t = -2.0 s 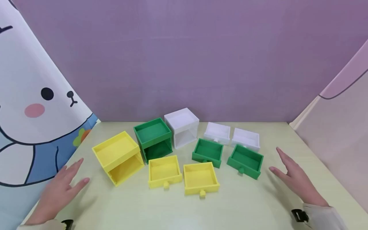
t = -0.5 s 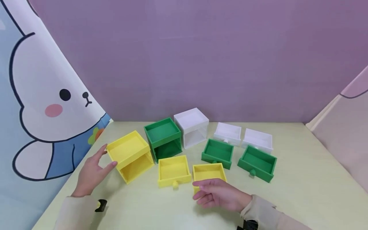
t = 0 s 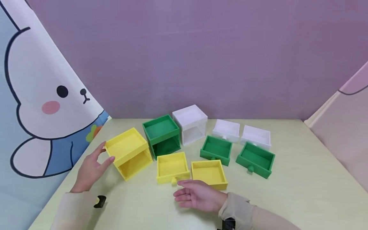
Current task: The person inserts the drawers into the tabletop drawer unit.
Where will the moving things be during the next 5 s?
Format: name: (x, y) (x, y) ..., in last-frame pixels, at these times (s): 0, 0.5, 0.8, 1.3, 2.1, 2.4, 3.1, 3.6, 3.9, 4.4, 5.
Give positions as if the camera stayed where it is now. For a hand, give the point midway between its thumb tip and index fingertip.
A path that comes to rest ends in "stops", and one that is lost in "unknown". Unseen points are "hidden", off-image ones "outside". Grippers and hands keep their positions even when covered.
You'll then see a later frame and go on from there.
yellow drawer: (173, 167) (173, 167) (172, 167) (172, 168) (166, 171) (162, 173) (149, 174) (144, 175) stops
right hand: (176, 184) (173, 184) (172, 181) (172, 178) (168, 179) (166, 179) (154, 181) (149, 180) (148, 181) stops

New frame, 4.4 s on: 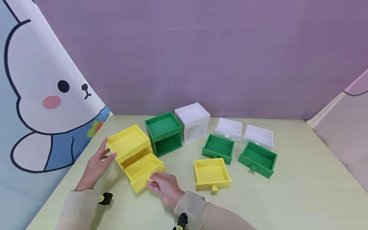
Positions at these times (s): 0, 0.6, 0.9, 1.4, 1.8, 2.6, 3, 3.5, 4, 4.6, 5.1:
yellow drawer: (145, 172) (145, 171) (144, 170) (144, 169) (144, 170) (141, 167) (141, 167) (140, 165) (139, 164) stops
right hand: (147, 178) (148, 177) (146, 176) (147, 175) (149, 179) (145, 174) (145, 175) (145, 172) (143, 170) (141, 167) (140, 166)

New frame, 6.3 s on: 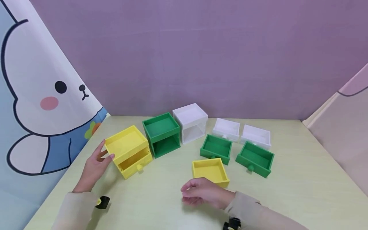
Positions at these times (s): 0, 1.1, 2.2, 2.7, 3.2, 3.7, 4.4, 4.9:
yellow drawer: (210, 173) (210, 173) (210, 174) (200, 176) (192, 169) (180, 165) (156, 170) (146, 170)
right hand: (181, 193) (212, 197) (211, 190) (207, 190) (200, 184) (186, 180) (161, 183) (151, 184)

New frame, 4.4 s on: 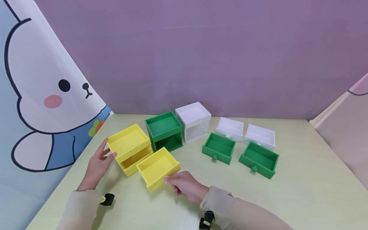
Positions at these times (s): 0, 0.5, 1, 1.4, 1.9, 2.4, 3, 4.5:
yellow drawer: (158, 169) (148, 169) (144, 167) (142, 168) (142, 166) stops
right hand: (163, 183) (153, 183) (148, 181) (148, 180) (145, 179) (145, 177) (146, 175) (144, 172)

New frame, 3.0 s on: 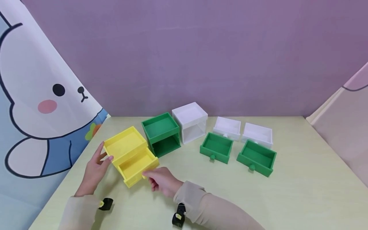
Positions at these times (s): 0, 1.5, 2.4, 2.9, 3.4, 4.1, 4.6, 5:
yellow drawer: (139, 166) (138, 165) (138, 161) (135, 158) (137, 158) (131, 157) (138, 153) (138, 153)
right hand: (144, 177) (142, 175) (140, 170) (138, 167) (138, 165) (135, 163) (139, 165) (164, 166)

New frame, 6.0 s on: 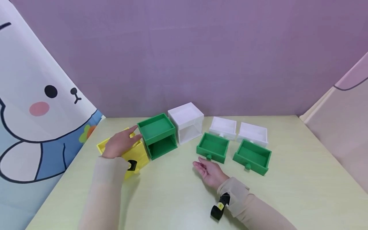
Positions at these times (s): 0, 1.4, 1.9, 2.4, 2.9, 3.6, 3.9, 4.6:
green drawer: (213, 148) (211, 148) (196, 154) (180, 162) (171, 163) (169, 158) stops
right hand: (197, 160) (208, 158) (197, 164) (182, 173) (173, 172) (170, 164) stops

